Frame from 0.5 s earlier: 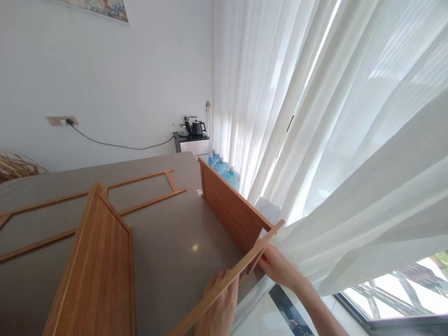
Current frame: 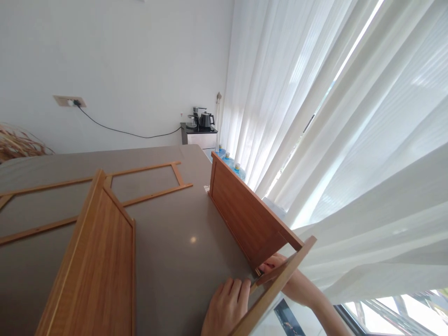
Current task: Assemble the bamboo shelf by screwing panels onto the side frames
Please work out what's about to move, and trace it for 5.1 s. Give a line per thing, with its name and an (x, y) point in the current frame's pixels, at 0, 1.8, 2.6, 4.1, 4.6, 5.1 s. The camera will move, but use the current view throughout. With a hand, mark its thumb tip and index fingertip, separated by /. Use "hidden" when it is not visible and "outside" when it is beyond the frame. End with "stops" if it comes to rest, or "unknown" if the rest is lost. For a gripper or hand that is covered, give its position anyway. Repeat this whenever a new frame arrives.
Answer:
bamboo ladder-like side frame: (262, 303) (276, 305) (182, 324) (303, 292) (293, 287) (302, 285)
left hand: (241, 288)/(248, 285) (246, 284)/(248, 282) (263, 325)/(263, 300) (250, 296)/(253, 265) stops
right hand: (261, 263)/(262, 277) (276, 250)/(271, 247) (281, 314)/(281, 325) unknown

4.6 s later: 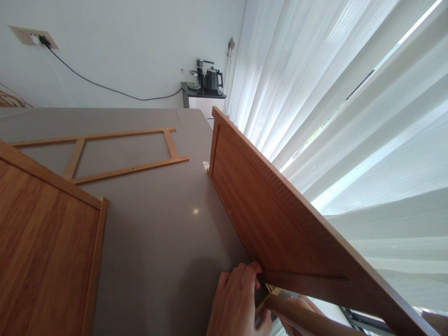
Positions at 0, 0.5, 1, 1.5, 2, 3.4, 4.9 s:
small metal screw: hidden hidden hidden (277, 307) (275, 310) (274, 303) (284, 314)
bamboo ladder-like side frame: (322, 323) (340, 326) outside outside outside outside outside
left hand: (253, 313)/(262, 274) (254, 311)/(261, 273) (258, 306)/(259, 272) (269, 303)/(268, 280) (268, 306)/(265, 286) (264, 309)/(266, 285) (270, 305)/(265, 282)

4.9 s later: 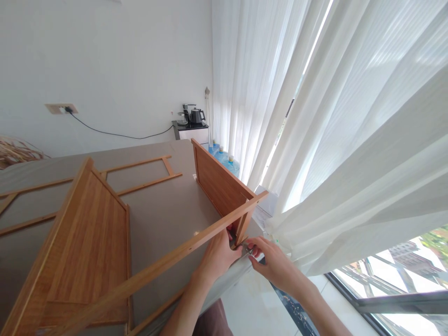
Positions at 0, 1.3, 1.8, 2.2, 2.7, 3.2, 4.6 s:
bamboo ladder-like side frame: (143, 289) (140, 296) (139, 297) (141, 298) (138, 297) (138, 292) (145, 276)
left hand: (239, 246)/(235, 234) (237, 245)/(234, 232) (239, 245)/(234, 233) (238, 245)/(233, 231) (237, 245)/(234, 231) (240, 248)/(234, 232) (234, 248)/(243, 246)

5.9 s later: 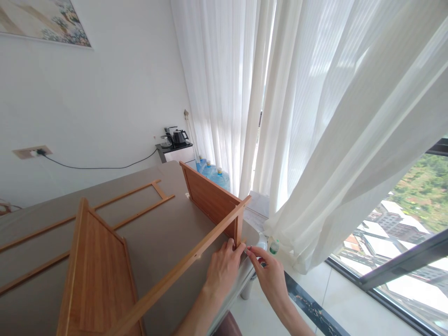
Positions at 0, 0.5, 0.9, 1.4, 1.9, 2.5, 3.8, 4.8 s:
bamboo ladder-like side frame: (165, 291) (163, 293) (161, 296) (145, 314) (134, 331) (134, 335) (133, 331) (136, 327)
right hand: (249, 251)/(246, 252) (249, 246)/(249, 253) (250, 253)/(248, 256) (247, 260)/(243, 261) (248, 256)/(245, 259) (246, 252)/(247, 257) (249, 246)/(249, 253) (246, 258)/(243, 262)

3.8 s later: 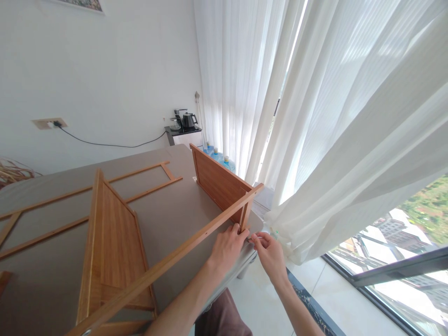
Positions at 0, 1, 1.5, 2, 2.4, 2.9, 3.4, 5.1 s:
bamboo ladder-like side frame: (143, 289) (146, 287) (147, 287) (151, 285) (149, 291) (199, 275) (207, 264) (283, 244)
left hand: (241, 237)/(247, 234) (240, 237)/(247, 232) (241, 237)/(247, 233) (240, 237)/(247, 234) (240, 238)/(246, 234) (240, 238)/(246, 237) (239, 240)/(246, 235) (241, 243)/(245, 244)
right hand: (253, 233)/(252, 239) (250, 243)/(246, 246) (253, 232)/(253, 239) (253, 239)/(249, 241) (253, 235)/(252, 239) (253, 239)/(254, 241) (253, 242)/(250, 241) (254, 244)/(252, 246)

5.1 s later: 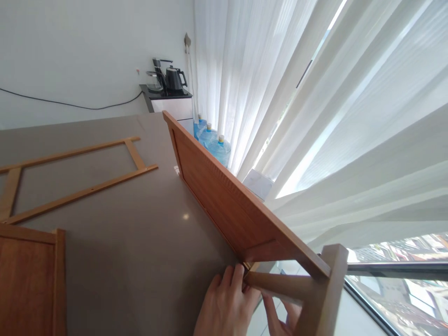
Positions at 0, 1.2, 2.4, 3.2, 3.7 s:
bamboo ladder-like side frame: (315, 303) outside (163, 331) outside outside
left hand: (244, 285)/(249, 287) (243, 285)/(253, 280) (244, 284)/(256, 276) (244, 284)/(258, 275) (244, 285)/(236, 260)
right hand: (266, 293)/(261, 290) (271, 296)/(261, 287) (268, 295)/(259, 285) (269, 284)/(261, 278) (267, 282)/(259, 276)

